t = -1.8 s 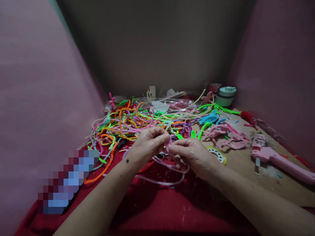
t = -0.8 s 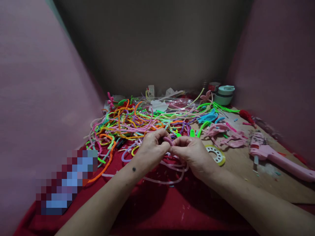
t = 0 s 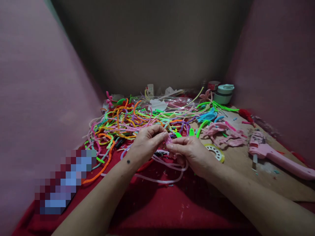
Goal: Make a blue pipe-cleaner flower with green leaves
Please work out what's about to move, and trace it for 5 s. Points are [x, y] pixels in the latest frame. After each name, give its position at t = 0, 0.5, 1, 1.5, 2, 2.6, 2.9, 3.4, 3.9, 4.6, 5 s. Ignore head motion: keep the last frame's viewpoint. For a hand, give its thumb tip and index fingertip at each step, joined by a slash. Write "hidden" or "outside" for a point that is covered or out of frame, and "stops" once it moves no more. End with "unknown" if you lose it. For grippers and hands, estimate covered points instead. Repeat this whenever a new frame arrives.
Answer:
pink pipe-cleaner petal: [168, 141] [170, 141] [172, 140] [170, 142] [174, 131] [176, 129] [178, 119] [176, 128] [180, 121] [169, 130] [167, 132]
left hand: [169, 135]/[167, 141] [172, 135]/[170, 145] [175, 139]/[173, 145] [171, 140]/[167, 148] [178, 147]/[176, 152] [170, 138]/[167, 146] [170, 134]/[171, 133] [179, 141]/[175, 144] [169, 132]/[166, 141] [169, 130]/[170, 135] [168, 136]/[169, 137]
right hand: [166, 146]/[168, 151] [166, 149]/[171, 152] [166, 150]/[171, 155] [167, 149]/[173, 156] [172, 137]/[171, 142] [172, 132]/[178, 141] [173, 123]/[176, 124] [170, 130]/[172, 132] [176, 124]/[182, 132] [169, 138]/[170, 142] [169, 138]/[170, 145]

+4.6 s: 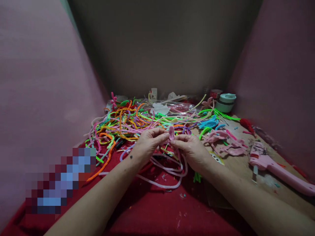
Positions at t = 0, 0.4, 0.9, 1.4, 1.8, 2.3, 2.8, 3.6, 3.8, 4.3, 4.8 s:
pink pipe-cleaner petal: [171, 134] [169, 136] [167, 139] [167, 139] [168, 140] [167, 140] [168, 140] [171, 144] [170, 144] [174, 136] [180, 134]
left hand: [172, 134]/[171, 139] [170, 140]/[170, 141] [168, 144]/[170, 142] [169, 143]/[170, 142] [168, 145]/[173, 143] [167, 143]/[168, 141] [172, 138]/[171, 141] [172, 142]/[176, 141] [170, 138]/[172, 141] [174, 146]/[170, 147] [177, 142]/[173, 146]
right hand: [171, 142]/[172, 146] [171, 142]/[171, 149] [169, 146]/[172, 154] [169, 145]/[174, 153] [169, 146]/[173, 154] [168, 146]/[170, 153] [169, 146]/[173, 154] [170, 148]/[173, 154] [170, 149]/[174, 157] [172, 141]/[174, 146] [175, 135]/[177, 138]

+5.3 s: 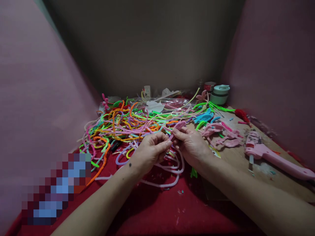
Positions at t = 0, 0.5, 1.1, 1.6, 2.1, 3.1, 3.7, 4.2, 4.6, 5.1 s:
pink pipe-cleaner petal: [177, 128] [184, 122] [176, 126] [171, 134] [175, 130] [168, 135] [165, 140] [165, 146] stops
left hand: [174, 143]/[168, 147] [161, 137]/[163, 136] [163, 139]/[166, 138] [164, 135]/[161, 146] [173, 141]/[171, 151] [164, 132]/[165, 136] [167, 140]/[168, 141] [167, 141]/[169, 140] [164, 140]/[164, 145] [164, 139]/[164, 144]
right hand: [170, 130]/[174, 134] [180, 120]/[185, 123] [171, 130]/[172, 132] [164, 135]/[171, 142] [169, 132]/[173, 136] [163, 141]/[171, 145] [165, 149]/[168, 152] [165, 153]/[170, 155] [164, 154]/[168, 156] [163, 153]/[167, 157]

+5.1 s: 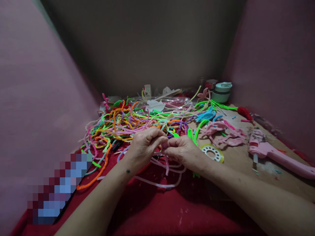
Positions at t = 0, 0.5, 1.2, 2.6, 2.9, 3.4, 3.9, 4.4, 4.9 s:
pink pipe-cleaner petal: [164, 146] [162, 143] [163, 137] [172, 134] [173, 135] [174, 134] [173, 135] [174, 137] [175, 132]
left hand: [166, 139]/[166, 144] [161, 133]/[163, 138] [169, 139]/[167, 141] [171, 140]/[169, 140] [171, 140]/[168, 139] [168, 139]/[169, 141] [168, 138]/[166, 144] [166, 142]/[166, 145] [163, 133]/[166, 139]
right hand: [164, 153]/[169, 156] [161, 150]/[167, 156] [166, 147]/[170, 155] [169, 136]/[171, 141] [169, 137]/[170, 141] [170, 138]/[176, 144] [170, 138]/[171, 142] [171, 139]/[176, 145] [169, 138]/[174, 141]

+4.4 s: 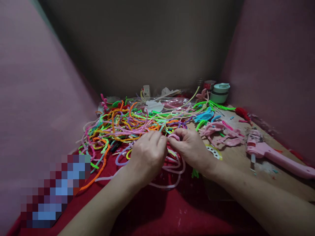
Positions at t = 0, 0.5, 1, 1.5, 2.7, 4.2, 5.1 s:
pink pipe-cleaner petal: [173, 138] [175, 133] [174, 136] [175, 133] [199, 126] hidden hidden
long pale pink pipe cleaner: [159, 187] [159, 187] [159, 187] [159, 187] hidden [143, 177] [133, 160]
tangled pile of multicolored pipe cleaners: [129, 127] [129, 127] [129, 127] [129, 127] [129, 127] [131, 123] [139, 120]
left hand: [166, 142]/[165, 146] [163, 133]/[166, 139] [169, 147]/[166, 157] [168, 139]/[171, 148] [200, 129]/[195, 139] [155, 139]/[157, 141] unknown
right hand: [170, 139]/[176, 145] [169, 138]/[174, 141] [169, 141]/[173, 144] [171, 138]/[171, 140] [158, 194]/[170, 193] [179, 155]/[180, 161] [173, 175]/[175, 177]

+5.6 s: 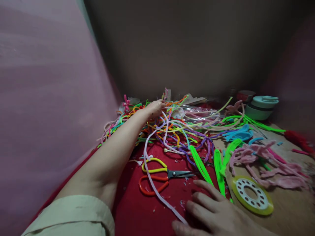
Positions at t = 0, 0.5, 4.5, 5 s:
tangled pile of multicolored pipe cleaners: [160, 125] hidden [144, 131] [143, 133]
right hand: [188, 222]/[179, 220] [206, 201]/[191, 196] unknown

